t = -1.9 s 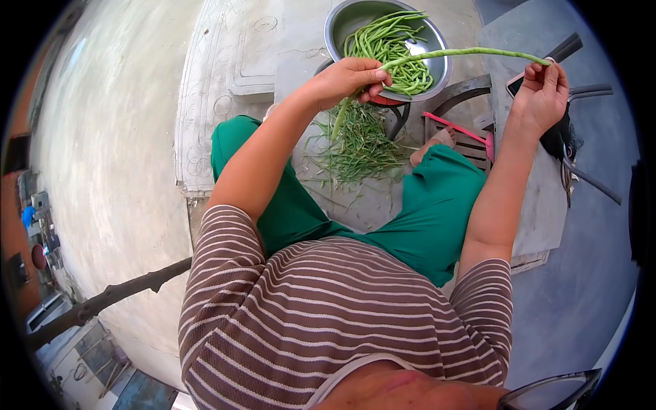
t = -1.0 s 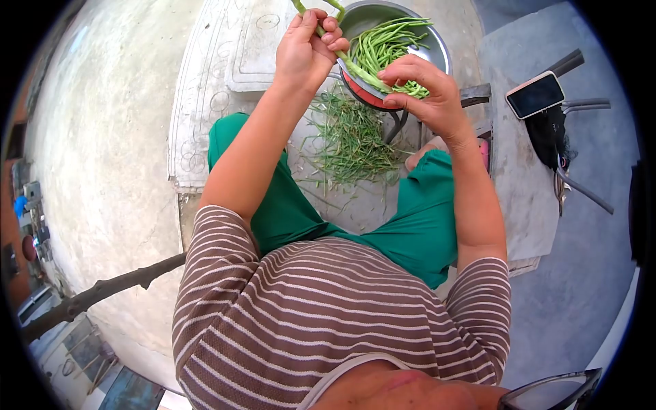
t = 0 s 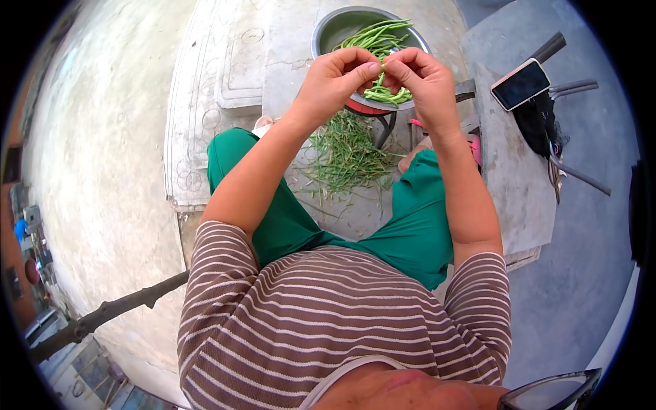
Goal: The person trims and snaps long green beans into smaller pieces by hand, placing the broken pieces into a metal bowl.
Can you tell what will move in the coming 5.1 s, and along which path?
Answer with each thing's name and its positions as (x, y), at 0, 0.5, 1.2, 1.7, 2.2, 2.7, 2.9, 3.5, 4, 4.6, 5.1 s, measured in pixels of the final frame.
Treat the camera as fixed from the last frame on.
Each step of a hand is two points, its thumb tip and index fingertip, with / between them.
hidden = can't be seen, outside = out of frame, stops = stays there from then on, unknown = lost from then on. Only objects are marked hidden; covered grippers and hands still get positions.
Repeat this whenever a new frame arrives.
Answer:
long green bean: (380, 68) (358, 76) (334, 105) (383, 98) (388, 77) (374, 108) (381, 97) (371, 104) (367, 103) (341, 94) (347, 107)
left hand: (377, 67)/(381, 68) (355, 34)/(365, 40) (362, 22)/(370, 28) (392, 62)/(402, 73) (394, 75)/(393, 75) (397, 68)/(400, 69) (398, 63)/(404, 66) (390, 61)/(395, 65) (380, 56)/(387, 60) (329, 29)/(341, 34) (282, 15)/(295, 16)
right hand: (391, 62)/(388, 64) (382, 79)/(384, 78) (405, 84)/(398, 61) (427, 65)/(428, 68) (406, 74)/(407, 66) (408, 64)/(403, 62) (415, 53)/(409, 47) (425, 33)/(422, 22) (403, 60)/(407, 55) (390, 126)/(395, 121) (499, 191)/(489, 178)

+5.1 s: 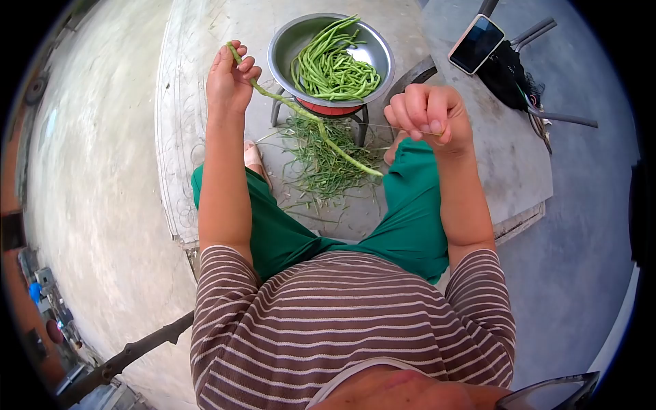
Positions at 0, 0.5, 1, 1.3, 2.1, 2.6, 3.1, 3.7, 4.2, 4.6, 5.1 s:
long green bean: (304, 113) (242, 115) (247, 124) (304, 143) (355, 86) (336, 80) (320, 105) (324, 96) (287, 92) (261, 96) (294, 100)
left hand: (225, 46)/(237, 44) (186, 58)/(196, 54) (238, 50)/(249, 49) (309, 75)/(313, 68) (349, 90)/(351, 87) (341, 77)/(343, 78) (329, 55)/(335, 56) (324, 54)/(332, 57) (256, 46)/(263, 47) (250, 51)/(257, 53) (303, 65)/(311, 64)
right hand: (452, 144)/(441, 136) (527, 115)/(519, 104) (351, 146)/(338, 131) (349, 100)/(345, 83) (376, 69)/(373, 65) (349, 74)/(349, 70) (372, 19)/(368, 20) (337, 55)/(344, 54) (341, 105)/(343, 101) (341, 145)/(321, 129) (341, 136)/(319, 122)

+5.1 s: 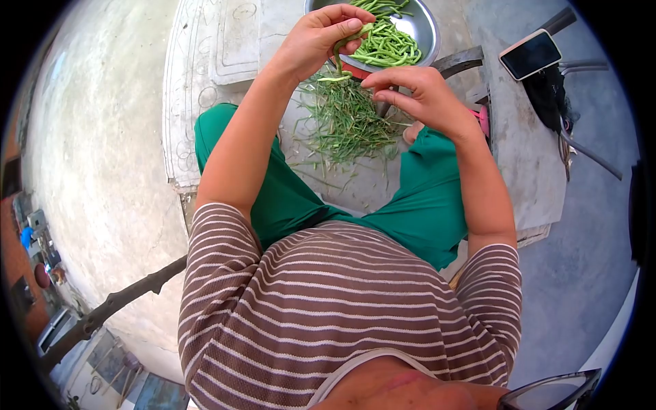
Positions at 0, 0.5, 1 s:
long green bean: (337, 53) (372, 68) (372, 74)
left hand: (357, 18)/(367, 18) (386, 42)/(393, 47) (391, 40)/(395, 44)
right hand: (382, 105)/(361, 84) (418, 39)/(416, 37) (407, 45)/(407, 38)

